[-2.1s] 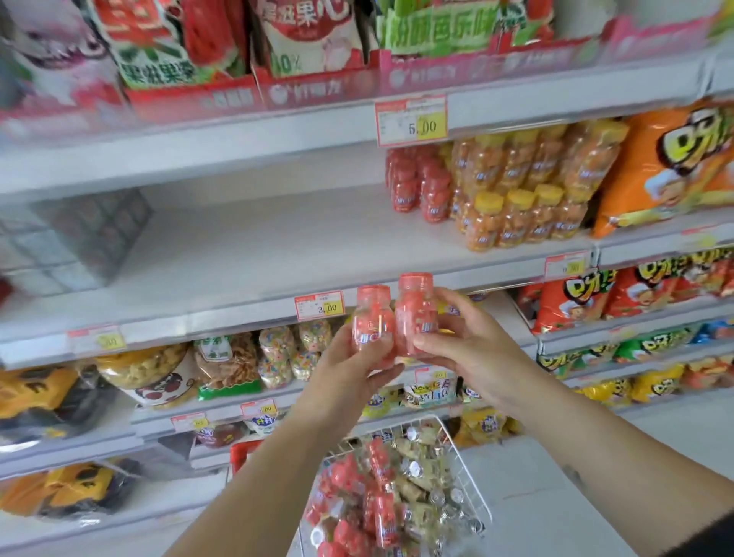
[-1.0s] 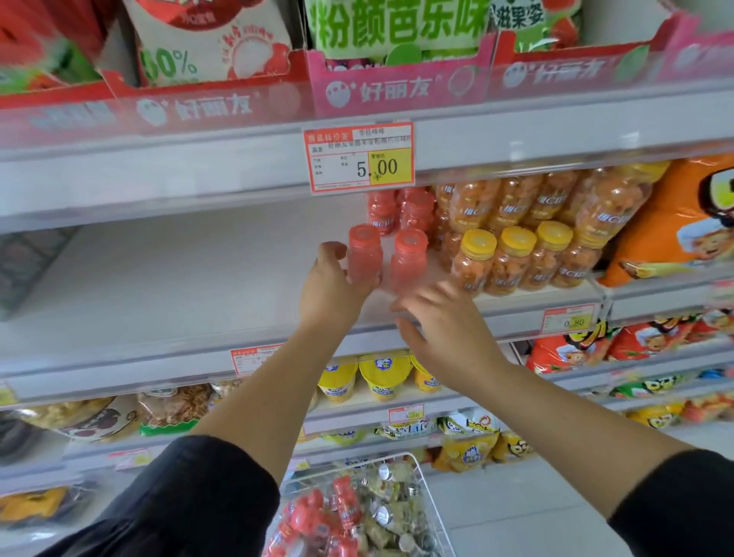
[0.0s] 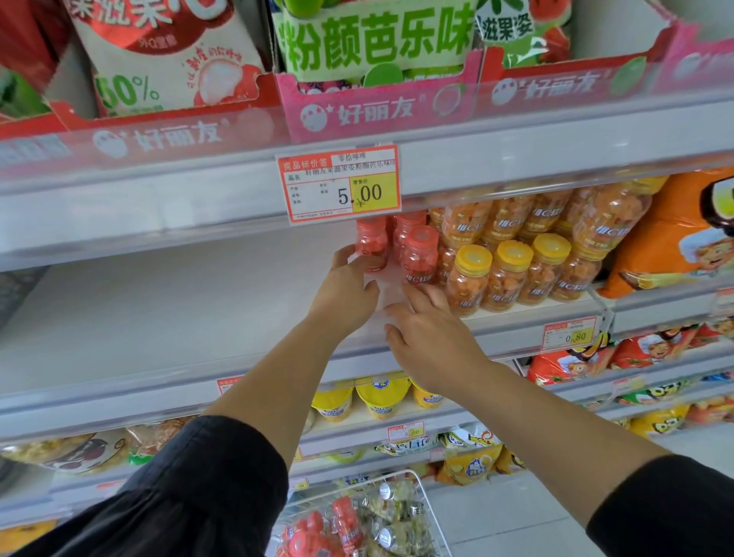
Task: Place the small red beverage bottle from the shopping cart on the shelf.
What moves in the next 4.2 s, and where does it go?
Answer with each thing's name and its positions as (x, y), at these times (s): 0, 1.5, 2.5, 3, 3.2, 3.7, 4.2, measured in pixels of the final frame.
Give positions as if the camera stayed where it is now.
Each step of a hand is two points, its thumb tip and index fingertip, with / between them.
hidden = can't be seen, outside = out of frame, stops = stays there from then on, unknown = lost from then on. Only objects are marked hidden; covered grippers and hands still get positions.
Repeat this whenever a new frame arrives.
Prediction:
small red bottle: hidden hidden outside outside outside (361, 284) (378, 275)
small red bottle: hidden outside outside (335, 512) (392, 436) (418, 285) (425, 295)
left hand: (366, 285)/(378, 260) outside outside (230, 541)/(232, 492) (259, 457)/(265, 406) (359, 280)/(359, 237) (376, 288)/(354, 252)
right hand: (392, 323)/(389, 315) outside outside outside/(312, 527) (386, 490)/(360, 455) (401, 342)/(391, 297) (393, 358)/(396, 308)

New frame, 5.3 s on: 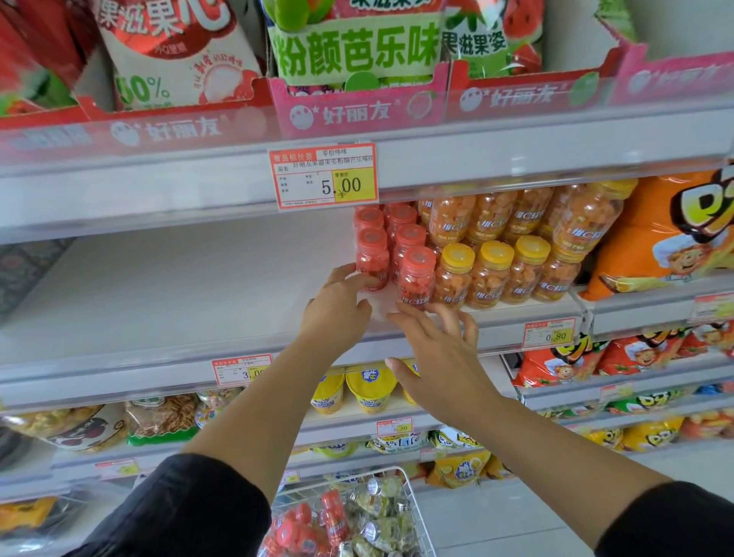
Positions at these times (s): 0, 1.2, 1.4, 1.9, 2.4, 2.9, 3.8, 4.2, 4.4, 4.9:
small red bottle: (333, 511) (333, 511) (331, 517) (333, 519) (295, 447) (352, 331) (379, 281) stops
left hand: (359, 305)/(380, 285) outside outside outside/(248, 553) (287, 500)/(289, 445) (355, 367)/(351, 324) (394, 309)/(365, 274) (388, 307)/(357, 265) (330, 334)/(334, 305) (197, 531)/(214, 515)
right hand: (390, 360)/(391, 322) (337, 556)/(340, 539) (332, 549)/(340, 518) (336, 550)/(321, 528) (294, 492)/(264, 471) (348, 375)/(316, 356) (410, 351)/(401, 314) (410, 354)/(399, 322) (382, 381)/(369, 368) (303, 533)/(298, 522)

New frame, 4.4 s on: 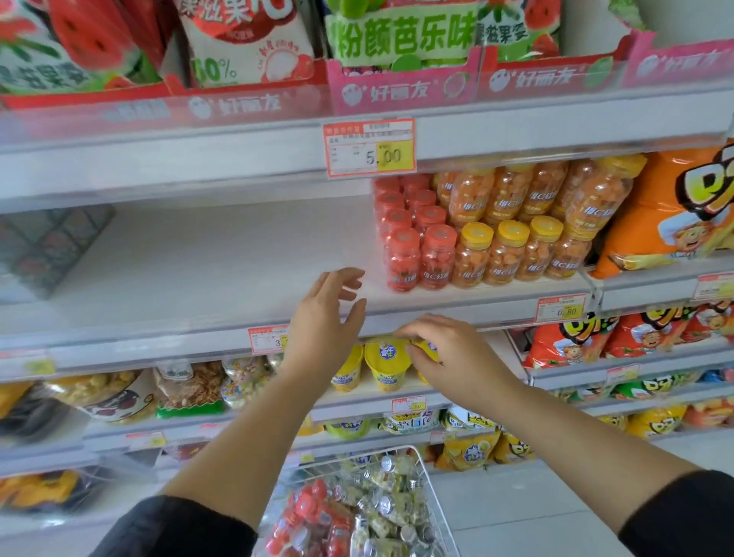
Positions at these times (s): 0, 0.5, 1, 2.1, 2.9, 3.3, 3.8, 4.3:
small red bottle: hidden hidden hidden (291, 498) (239, 357) (290, 252) (333, 246) (343, 239)
small red bottle: hidden hidden hidden (324, 487) (342, 349) (351, 248) (363, 260) (360, 261)
left hand: (359, 304)/(362, 277) (230, 489)/(245, 476) (268, 524)/(281, 509) (302, 524)/(302, 498) (261, 347)/(262, 340) (317, 262)/(294, 238) (345, 255)/(339, 211) (350, 261)/(344, 235)
right hand: (407, 347)/(393, 336) (326, 495)/(321, 486) (321, 538)/(314, 518) (332, 508)/(332, 479) (358, 321)/(372, 316) (339, 270)/(346, 211) (359, 275)/(356, 235) (367, 264)/(350, 232)

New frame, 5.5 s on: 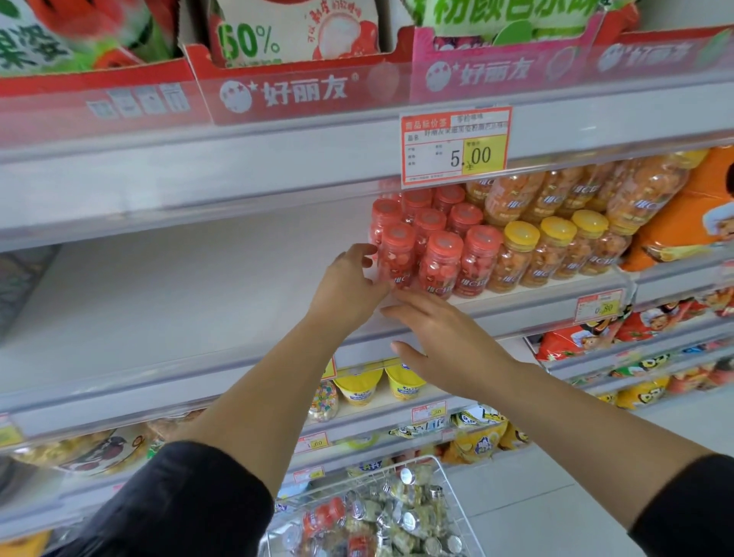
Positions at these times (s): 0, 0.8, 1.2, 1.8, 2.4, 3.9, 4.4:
small red bottle: (397, 255) (379, 226) (378, 219) (384, 213) stops
small red bottle: hidden hidden hidden outside outside outside (317, 289)
small red bottle: hidden hidden hidden outside outside outside (378, 267)
left hand: (392, 276)/(376, 249) (390, 245)/(364, 226) (391, 240)/(364, 219) (280, 474)/(296, 451) outside (273, 453)/(276, 400) (323, 273)/(305, 239)
right hand: (397, 345)/(387, 311) (399, 345)/(384, 305) (398, 346)/(384, 307) (373, 496)/(360, 484) outside (368, 480)/(384, 423) (361, 280)/(388, 230)

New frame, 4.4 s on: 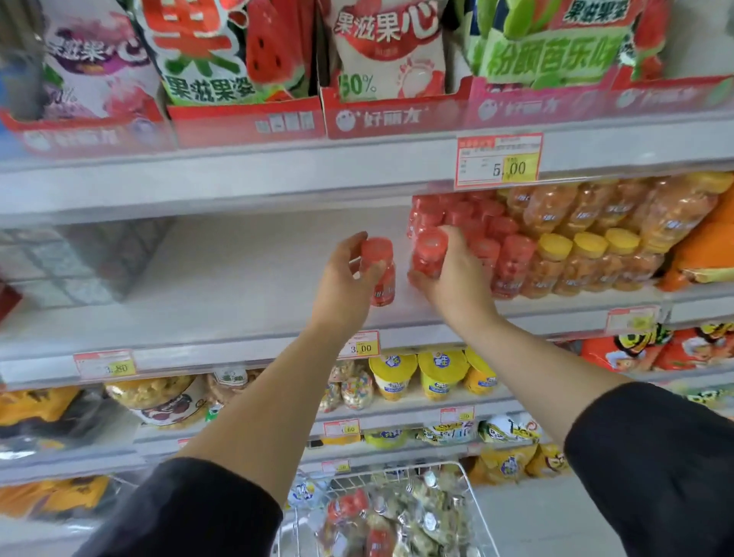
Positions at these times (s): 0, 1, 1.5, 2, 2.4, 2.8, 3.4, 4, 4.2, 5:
small red bottle: (377, 271) (386, 269) (432, 269) (445, 263) (439, 250) (436, 241) (432, 232) stops
small red bottle: (428, 257) (437, 245) (444, 219) (444, 219) (444, 219) (444, 219) (444, 219) hidden hidden hidden
small red bottle: (380, 542) (380, 542) (380, 542) (380, 542) (380, 542) (380, 542) (380, 542) (380, 542) (380, 542) outside
left hand: (378, 264)/(365, 236) (391, 291)/(377, 259) (436, 293)/(421, 260) (448, 290)/(428, 253) (442, 273)/(423, 241) (439, 263)/(421, 233) (413, 296)/(412, 261) outside outside outside
right hand: (408, 276)/(434, 234) (420, 313)/(416, 296) (460, 321)/(449, 311) (464, 324)/(453, 314) (462, 323)/(451, 309) (463, 325)/(451, 311) (450, 345)/(439, 336) outside outside outside

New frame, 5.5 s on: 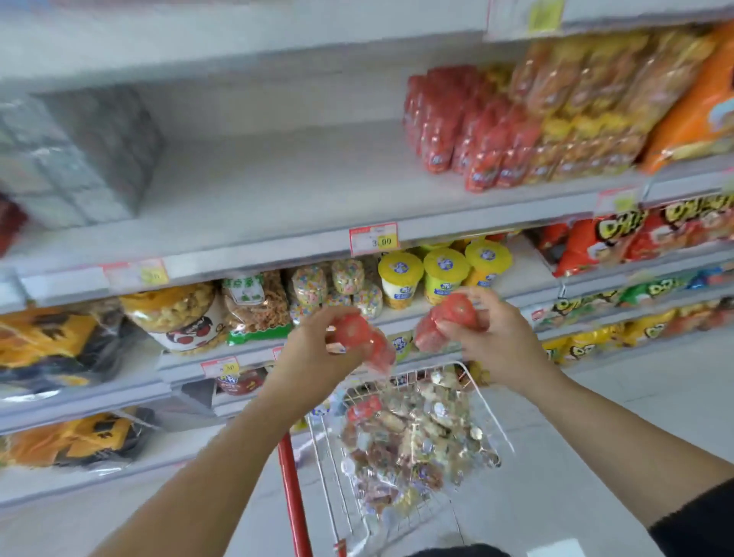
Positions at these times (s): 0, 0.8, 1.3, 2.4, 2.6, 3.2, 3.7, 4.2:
small red bottle: (365, 342) (393, 166) (393, 176) (391, 177) (408, 177) (447, 169) stops
small red bottle: (445, 322) (447, 163) (451, 155) (443, 141) (447, 128) stops
left hand: (373, 351)/(365, 315) (392, 168)/(388, 135) (388, 177)/(393, 148) (396, 176)/(389, 142) (415, 183)/(397, 142) (439, 177)/(429, 144) (414, 149)/(404, 142) (421, 149)/(425, 146)
right hand: (438, 331)/(449, 302) (434, 158)/(451, 143) (443, 221)/(434, 197) (425, 203)/(421, 193) (448, 210)/(431, 197) (473, 210)/(456, 198) (468, 217)/(454, 191) (462, 219)/(444, 190)

